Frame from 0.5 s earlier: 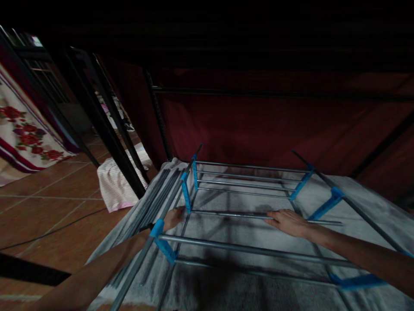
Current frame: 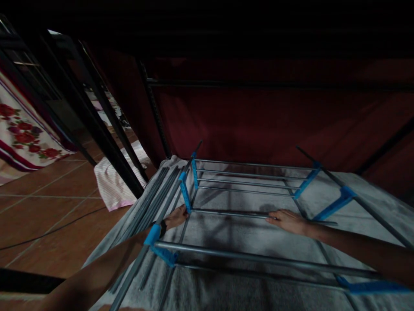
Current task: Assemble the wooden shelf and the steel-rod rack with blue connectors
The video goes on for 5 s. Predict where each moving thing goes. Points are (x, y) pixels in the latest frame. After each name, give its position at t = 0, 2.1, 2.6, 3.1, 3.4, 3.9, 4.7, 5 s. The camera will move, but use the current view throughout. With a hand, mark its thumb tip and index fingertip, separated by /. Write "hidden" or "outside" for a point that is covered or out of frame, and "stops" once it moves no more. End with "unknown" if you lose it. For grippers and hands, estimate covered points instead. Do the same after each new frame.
steel-rod rack with blue connectors: (256, 233) (255, 230) (272, 221) (282, 221) (279, 219) (284, 220) (287, 218) (286, 217)
steel rod: (260, 215) (278, 223) (252, 211) stops
left hand: (188, 213)/(190, 215) (259, 205)/(264, 201) (311, 229)/(311, 227) (316, 225)/(310, 225) (314, 224)/(310, 225) (311, 223)/(308, 223) stops
right hand: (267, 220)/(270, 225) (350, 198)/(345, 192) (339, 191)/(336, 189) stops

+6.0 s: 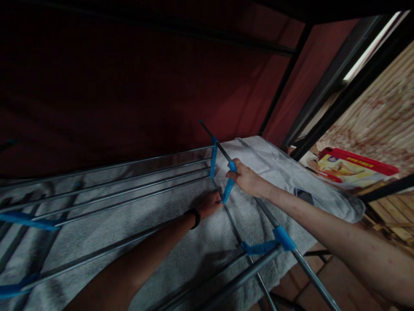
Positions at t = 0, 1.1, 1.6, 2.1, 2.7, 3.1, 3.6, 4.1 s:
steel-rod rack with blue connectors: (168, 242) (151, 271) (144, 277) (150, 274) (155, 263) (156, 264) (146, 275) (146, 276)
steel rod: (158, 227) (157, 231) (155, 233) (152, 234) (153, 232) (150, 233) (144, 238) (145, 238)
left hand: (221, 206)/(220, 204) (217, 212)/(214, 211) (214, 214)/(210, 216) (213, 214)/(210, 214) (190, 221)/(192, 221) (189, 221)/(187, 226) (160, 238)/(168, 232) (141, 246)/(152, 238)

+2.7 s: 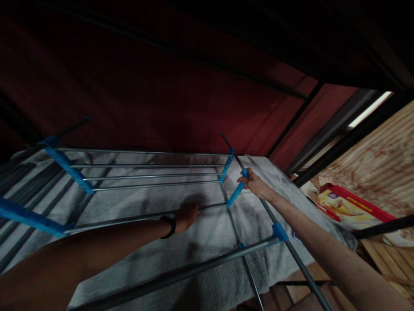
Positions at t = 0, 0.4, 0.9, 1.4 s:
steel-rod rack with blue connectors: (171, 235) (171, 237) (160, 246) (159, 246)
left hand: (199, 213)/(200, 214) (198, 213)/(196, 217) (174, 220)/(180, 218) (159, 222)/(166, 219)

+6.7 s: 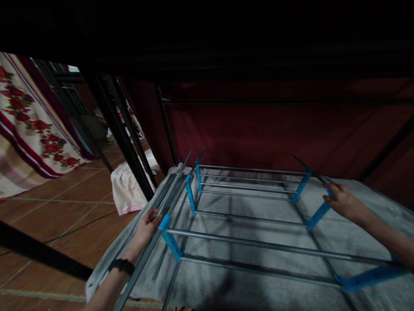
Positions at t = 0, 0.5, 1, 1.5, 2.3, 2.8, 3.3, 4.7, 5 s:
steel rod: hidden (185, 189) (187, 191) (188, 191) (206, 184) (234, 180) (294, 189) (265, 205) (261, 208)
right hand: (324, 195)/(323, 186) (301, 195)/(297, 187) (274, 202)/(272, 194) (271, 204)/(268, 197) (274, 201)/(273, 192) (320, 182)/(320, 177) unknown

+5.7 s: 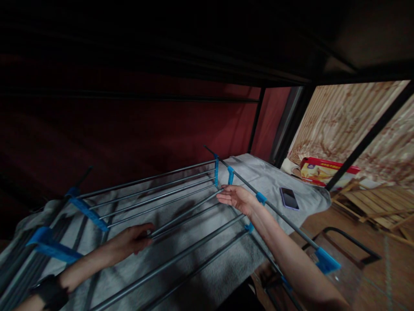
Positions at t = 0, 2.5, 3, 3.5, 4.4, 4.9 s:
steel rod: (171, 224) (174, 220) (171, 216) (169, 212) (169, 208) (164, 206)
left hand: (152, 239)/(155, 239) (194, 212)/(193, 216) (195, 208)/(193, 213) (190, 202)/(189, 207) (192, 197)/(194, 202) (189, 193)/(193, 194)

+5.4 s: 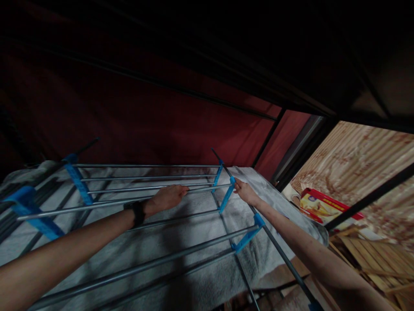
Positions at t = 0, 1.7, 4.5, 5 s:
steel-rod rack with blue connectors: (168, 239) (152, 251) (152, 249) hidden
steel rod: (155, 198) (168, 195) (170, 191) (169, 192)
left hand: (186, 192)/(188, 195) (43, 195)/(42, 209) (39, 190)/(48, 195) unknown
right hand: (234, 183)/(230, 181) (198, 196)/(186, 194) (35, 216)/(37, 211) (28, 218)/(43, 212)

